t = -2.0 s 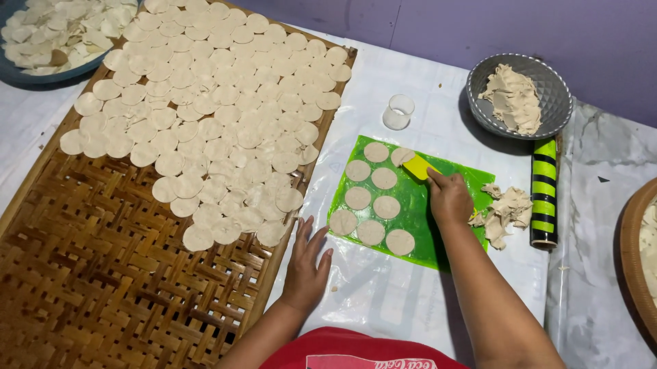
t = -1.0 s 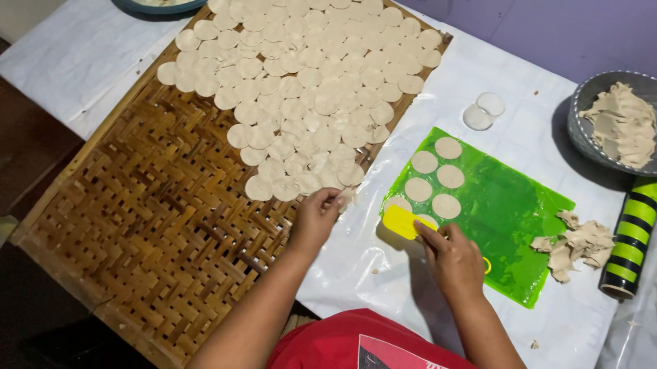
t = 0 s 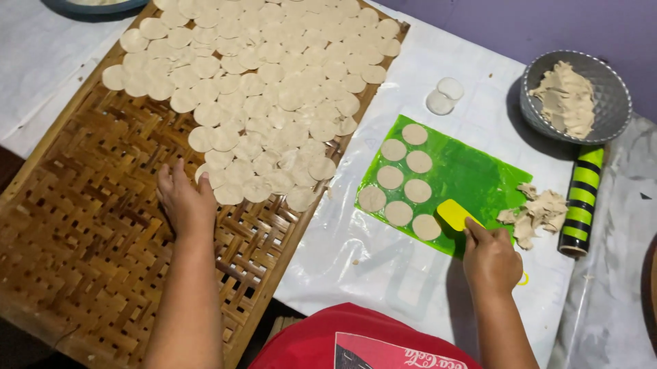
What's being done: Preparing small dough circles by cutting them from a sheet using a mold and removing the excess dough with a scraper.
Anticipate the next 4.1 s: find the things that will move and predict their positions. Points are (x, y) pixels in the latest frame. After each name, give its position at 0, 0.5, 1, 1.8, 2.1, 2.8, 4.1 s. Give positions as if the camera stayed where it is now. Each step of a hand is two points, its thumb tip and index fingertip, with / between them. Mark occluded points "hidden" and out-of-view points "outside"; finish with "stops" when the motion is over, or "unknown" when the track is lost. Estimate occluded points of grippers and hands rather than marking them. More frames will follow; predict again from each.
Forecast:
yellow plastic spatula: (457, 216) (441, 210) (430, 199) (392, 222) (394, 224) (424, 206) (404, 186)
small dough circle: (418, 191) (418, 191) (411, 190) (241, 186) (189, 167) stops
small dough circle: (419, 161) (419, 161) (419, 161) (419, 161) (419, 161) (419, 161) (381, 178)
left hand: (206, 177)/(183, 162) (293, 190)/(282, 167) (353, 201)/(358, 194) (233, 184)/(235, 182) (188, 163)/(190, 161) (175, 154)/(175, 149) (334, 179)/(353, 187)
right hand: (468, 232)/(469, 221) (454, 226)/(450, 215) (444, 219)/(442, 203) (409, 239)/(404, 224) (412, 241)/(407, 227) (437, 224)/(438, 213) (419, 203)/(415, 186)

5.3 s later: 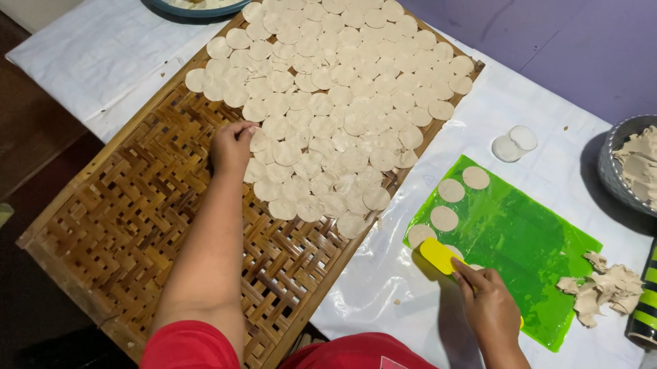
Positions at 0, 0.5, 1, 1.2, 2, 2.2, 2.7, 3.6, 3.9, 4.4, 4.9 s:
yellow plastic spatula: (439, 256) (447, 248) (485, 207) (488, 194) (440, 197) (410, 217) (405, 234) (482, 251) (506, 283) (507, 296) (495, 287)
small dough circle: (475, 177) (475, 177) (475, 177) (475, 177) (414, 180) (384, 204) (282, 178) (238, 151) (253, 133) stops
left hand: (254, 129)/(256, 127) (248, 118)/(248, 115) (243, 116)/(242, 112) (237, 112)/(229, 102) (359, 167)/(383, 180) (372, 198)/(375, 199) (280, 177)/(280, 176) (227, 140)/(216, 131) (302, 175)/(294, 156) (394, 279)/(400, 265) (379, 259)/(384, 250)
right hand: (455, 276)/(456, 262) (462, 268)/(463, 253) (499, 224)/(494, 215) (505, 210)/(499, 201) (455, 218)/(453, 200) (428, 242)/(421, 220) (422, 253)/(418, 239) (496, 275)/(499, 260) (518, 307)/(521, 296) (527, 319)/(520, 304) (510, 306)/(511, 292)

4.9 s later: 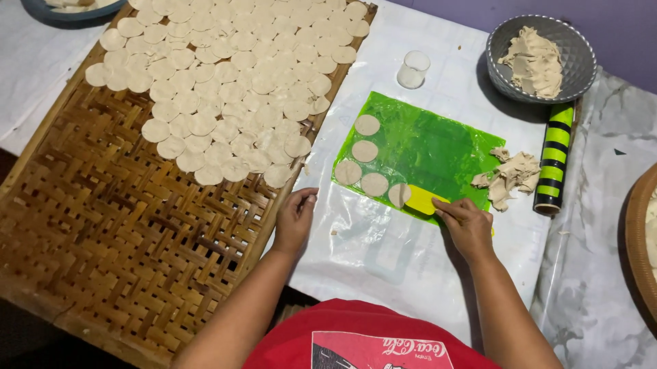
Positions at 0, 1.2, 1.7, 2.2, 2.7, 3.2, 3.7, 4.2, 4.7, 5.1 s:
yellow plastic spatula: (423, 200) (342, 223) (345, 223) (357, 221) (402, 202) (388, 195) (333, 213) (332, 219) (337, 220) (382, 193)
small dough circle: (399, 195) (264, 179) (257, 184) (247, 188) (247, 188) (247, 188) (247, 188) hidden hidden hidden
small dough circle: (374, 184) (374, 184) (374, 184) (374, 184) (374, 184) (371, 187) (309, 211) (238, 207) (212, 201) (207, 202)
left hand: (313, 198)/(318, 192) (266, 185)/(262, 164) (246, 192)/(232, 169) (237, 205)/(222, 168) (273, 210)/(260, 181) (289, 205)/(289, 193) (301, 207)/(309, 206) (238, 203)/(238, 200) (211, 197)/(212, 192) (207, 193)/(192, 182)
right hand: (439, 213)/(436, 200) (362, 237)/(357, 225) (363, 238)/(360, 225) (374, 237)/(372, 224) (424, 218)/(413, 206) (402, 212)/(402, 199) (353, 227)/(344, 215) (351, 234)/(346, 219) (355, 235)/(351, 222) (398, 208)/(396, 198)

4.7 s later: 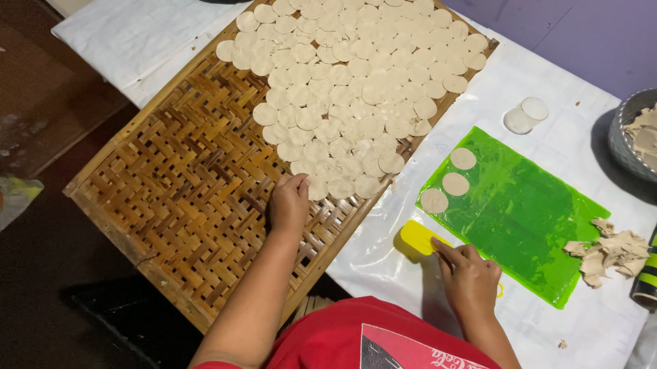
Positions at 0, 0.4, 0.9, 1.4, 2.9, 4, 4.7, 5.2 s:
yellow plastic spatula: (421, 238) (470, 223) (478, 202) (451, 193) (468, 200) (433, 183) (392, 218) (407, 221)
small dough circle: (456, 183) (456, 183) (456, 183) (440, 179) (291, 182) (288, 174) stops
small dough circle: (463, 158) (463, 158) (463, 158) (463, 158) (463, 158) (412, 174) (315, 190) (278, 166)
left hand: (306, 183)/(306, 179) (305, 178)/(293, 165) (356, 201)/(352, 182) (369, 193)/(382, 199) (282, 180)/(259, 162) (345, 176)/(360, 175) (319, 184)/(320, 183) (272, 161)/(274, 157)
right hand: (437, 257)/(436, 244) (484, 243)/(484, 233) (497, 221)/(487, 213) (464, 211)/(465, 198) (480, 218)/(481, 208) (449, 202)/(445, 188) (412, 234)/(406, 220) (427, 239)/(422, 225)

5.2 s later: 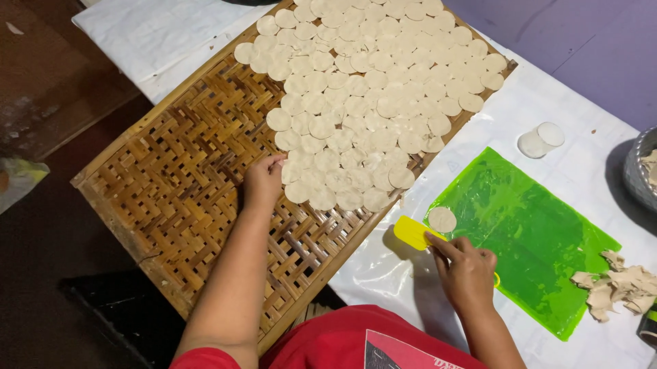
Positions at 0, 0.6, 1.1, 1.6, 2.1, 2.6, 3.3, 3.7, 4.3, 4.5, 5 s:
yellow plastic spatula: (414, 233) (478, 247) (464, 230) (411, 234) (406, 234) (416, 240) (600, 298) (628, 300) (640, 276) (601, 260) (648, 264)
clump of dough scraps: (619, 287) (619, 287) (619, 287) (619, 287) (619, 287) (619, 287) (619, 287) (638, 277) (607, 248) (569, 231) (546, 230)
small dough circle: (441, 219) (441, 219) (444, 217) (384, 223) (303, 176) (274, 147) hidden hidden hidden hidden hidden
left hand: (282, 162)/(284, 158) (301, 171)/(291, 154) (360, 198)/(361, 186) (376, 213)/(380, 214) (306, 175)/(306, 171) (278, 150)/(277, 148) (422, 226)/(423, 204) (452, 251)/(450, 226) (455, 248)/(450, 223) (456, 247)/(451, 221) (478, 248)/(468, 208)
right hand: (432, 252)/(428, 238) (494, 270)/(491, 256) (475, 248)/(473, 237) (429, 253)/(421, 237) (426, 255)/(422, 239) (436, 260)/(433, 246) (580, 325)/(595, 310) (608, 321)/(610, 305) (618, 293)/(619, 276) (585, 283)/(592, 263) (626, 286)/(627, 273)

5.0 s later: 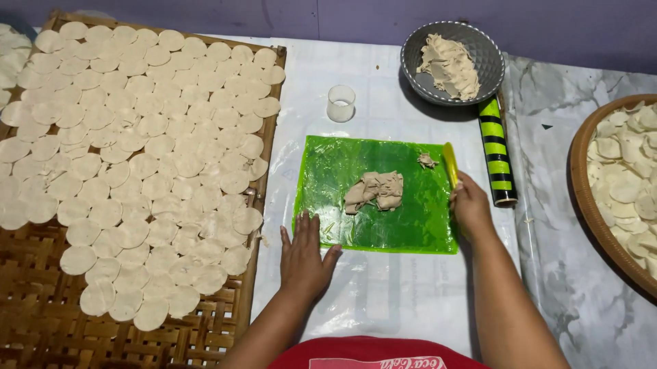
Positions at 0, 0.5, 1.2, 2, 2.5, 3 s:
yellow plastic spatula: (451, 166) (392, 191) (561, 224) (563, 234) stops
green and black striped rolling pin: (497, 152) (497, 152) (497, 152) (423, 187) (379, 188) (377, 206)
left hand: (339, 244)/(311, 213) (404, 204)/(387, 160) (405, 192)/(403, 169) (349, 165)/(329, 133) (350, 160)/(342, 133) (349, 193)/(332, 167)
right hand: (453, 186)/(450, 174) (410, 220)/(403, 205) (564, 252)/(575, 236) (455, 229)/(465, 196) (405, 157)/(414, 145) (405, 201)/(421, 180)

